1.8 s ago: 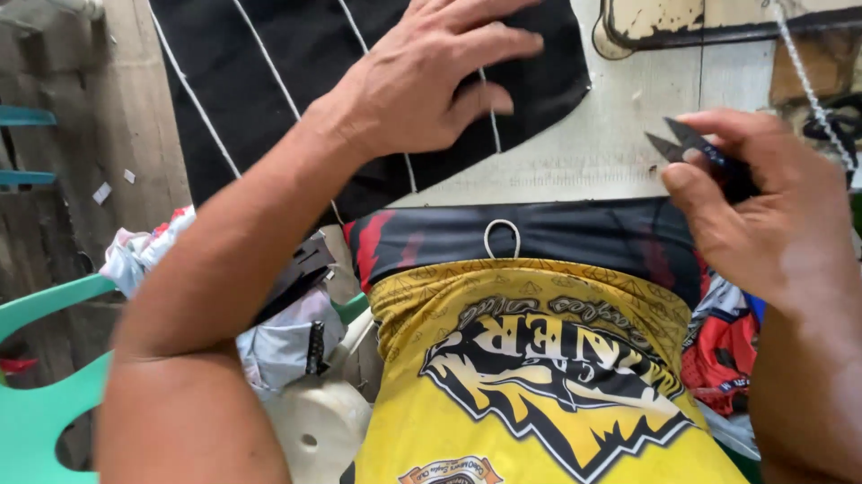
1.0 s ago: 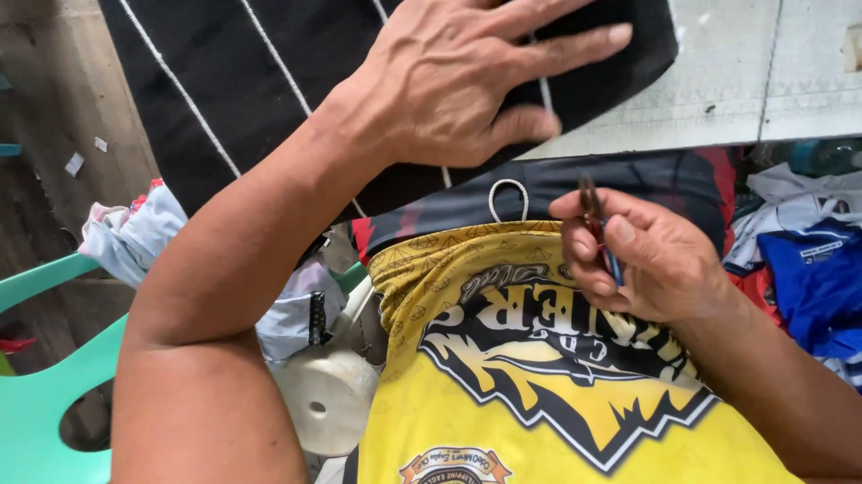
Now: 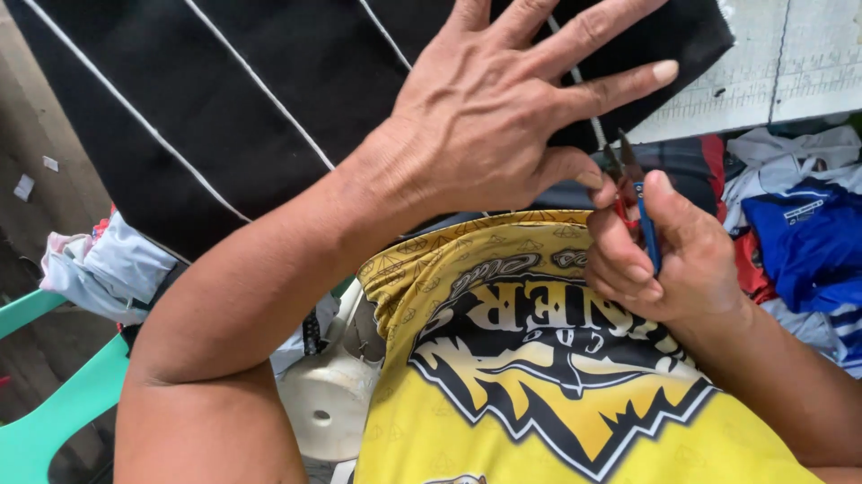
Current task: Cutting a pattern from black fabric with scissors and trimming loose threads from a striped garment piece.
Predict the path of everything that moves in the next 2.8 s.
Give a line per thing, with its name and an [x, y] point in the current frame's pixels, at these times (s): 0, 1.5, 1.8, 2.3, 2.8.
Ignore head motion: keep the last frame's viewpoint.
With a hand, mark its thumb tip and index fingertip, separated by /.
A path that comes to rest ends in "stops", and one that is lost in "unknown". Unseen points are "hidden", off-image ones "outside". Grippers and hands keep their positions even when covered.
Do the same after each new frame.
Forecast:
black fabric with white stitched stripes: [323, 87] [351, 81] stops
red and blue thread snips: [636, 198] [627, 184] stops
left hand: [617, 181]/[679, 62] [612, 154]/[674, 59] stops
right hand: [653, 181]/[600, 211] [642, 176]/[598, 203] [639, 179]/[594, 201] [636, 183]/[596, 201] [631, 182]/[607, 206]

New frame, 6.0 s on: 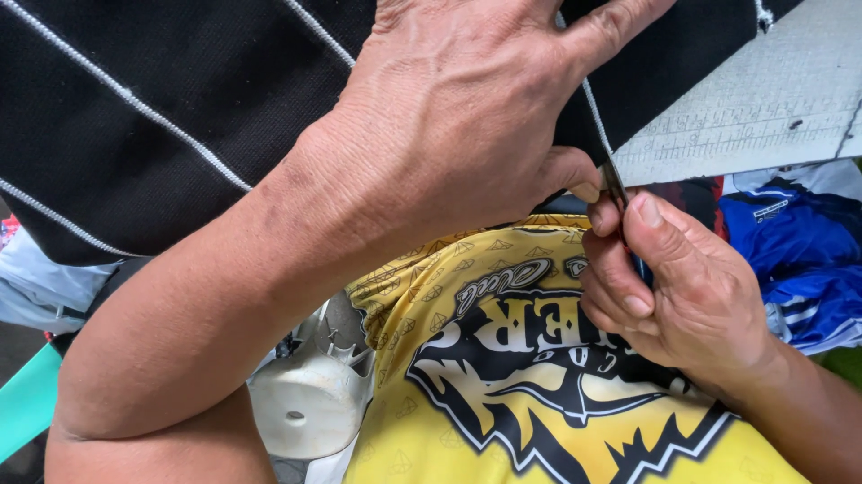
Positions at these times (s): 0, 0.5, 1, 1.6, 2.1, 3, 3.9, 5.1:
black fabric with white stitched stripes: hidden [293, 60] [273, 51] [297, 77] [299, 80] [303, 84] [304, 80] [270, 73]
red and blue thread snips: [621, 207] [669, 201] [709, 234] [644, 220] [633, 214] [628, 210] [629, 211] [697, 223]
right hand: [635, 201]/[596, 236] [689, 192]/[649, 227] [737, 228]/[661, 245] [665, 203]/[607, 239] [652, 207]/[602, 237] [645, 200]/[602, 237] [648, 210]/[599, 240] [714, 224]/[651, 251]

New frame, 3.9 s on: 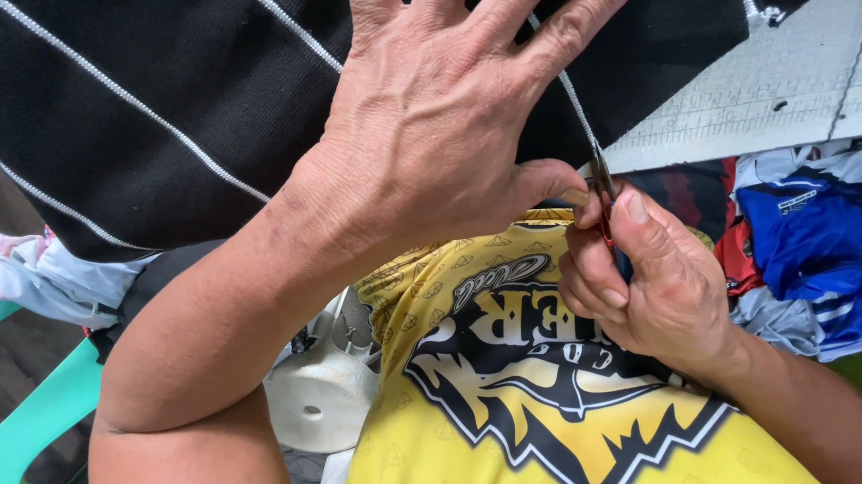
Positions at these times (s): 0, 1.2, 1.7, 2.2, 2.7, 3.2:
black fabric with white stitched stripes: [290, 87] [254, 83] [278, 87] [285, 92] stops
red and blue thread snips: [607, 204] [675, 215] [627, 200] [624, 195] stops
left hand: [581, 180]/outside [578, 141]/outside [579, 152]/outside [577, 177]/[631, 2] stops
right hand: [626, 202]/[580, 233] [693, 215]/[630, 244] [654, 186]/[592, 227] [642, 183]/[587, 220] [641, 182]/[587, 220] [634, 184]/[587, 222]

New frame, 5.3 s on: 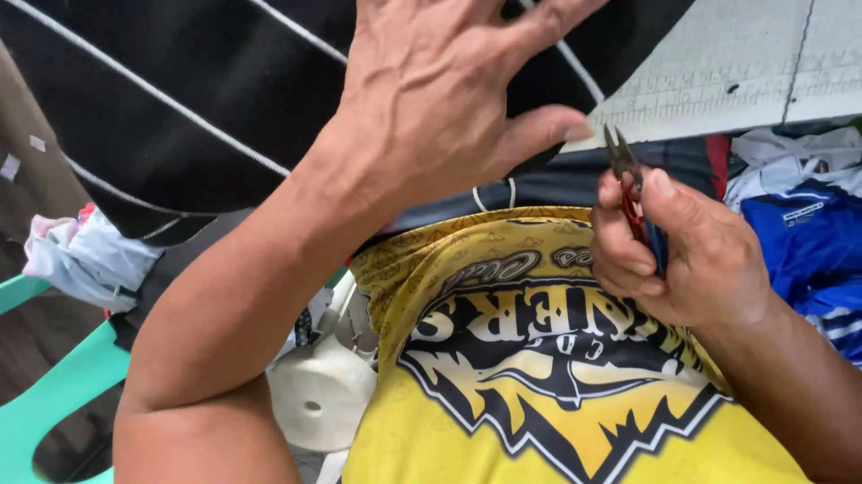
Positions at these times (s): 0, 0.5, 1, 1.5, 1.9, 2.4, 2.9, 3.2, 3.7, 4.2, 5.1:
black fabric with white stitched stripes: hidden [296, 80] [296, 85] [298, 86] [298, 84] [298, 85] [299, 85] [298, 86] [299, 86] [290, 85] [273, 82]
red and blue thread snips: [633, 192] [616, 176] [611, 173] [611, 173] [610, 176] [611, 175] [610, 173] [607, 176] [622, 173] [666, 194] [604, 173]
right hand: [648, 179]/[600, 210] [631, 169]/[591, 206] [626, 165]/[585, 203] [624, 165]/[585, 203] [623, 166]/[588, 206] [628, 166]/[586, 203] [627, 163]/[585, 203] [622, 167]/[581, 204] [639, 160]/[601, 201] [697, 178]/[629, 220] [623, 158]/[574, 202]

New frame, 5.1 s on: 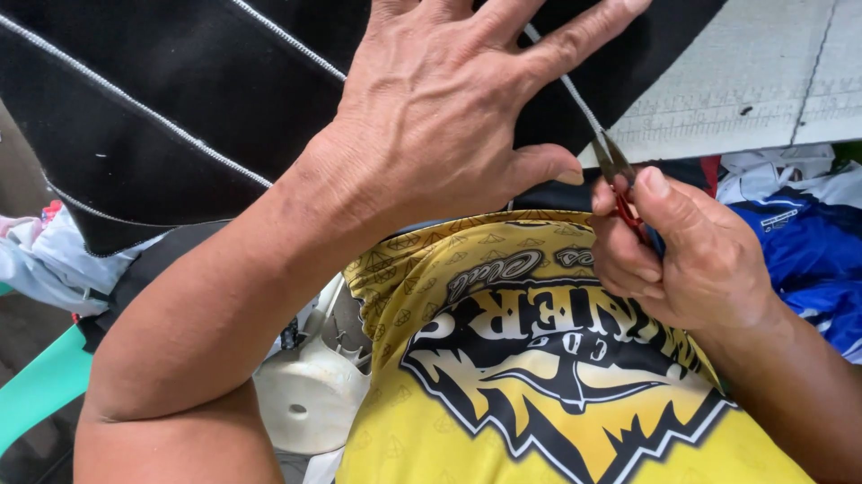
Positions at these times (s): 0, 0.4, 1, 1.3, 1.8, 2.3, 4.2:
red and blue thread snips: [622, 188] [620, 186] [617, 186] [615, 189] [629, 187] [623, 184] [645, 204]
left hand: [579, 157]/outside [575, 153]/outside [578, 160]/outside [574, 162]/outside [561, 156]/outside [564, 155]/outside unknown
right hand: [642, 175]/[591, 215] [638, 176]/[592, 213] [632, 178]/[592, 214] [628, 183]/[591, 217] [641, 173]/[609, 219] [638, 177]/[599, 216] [663, 192]/[615, 226]

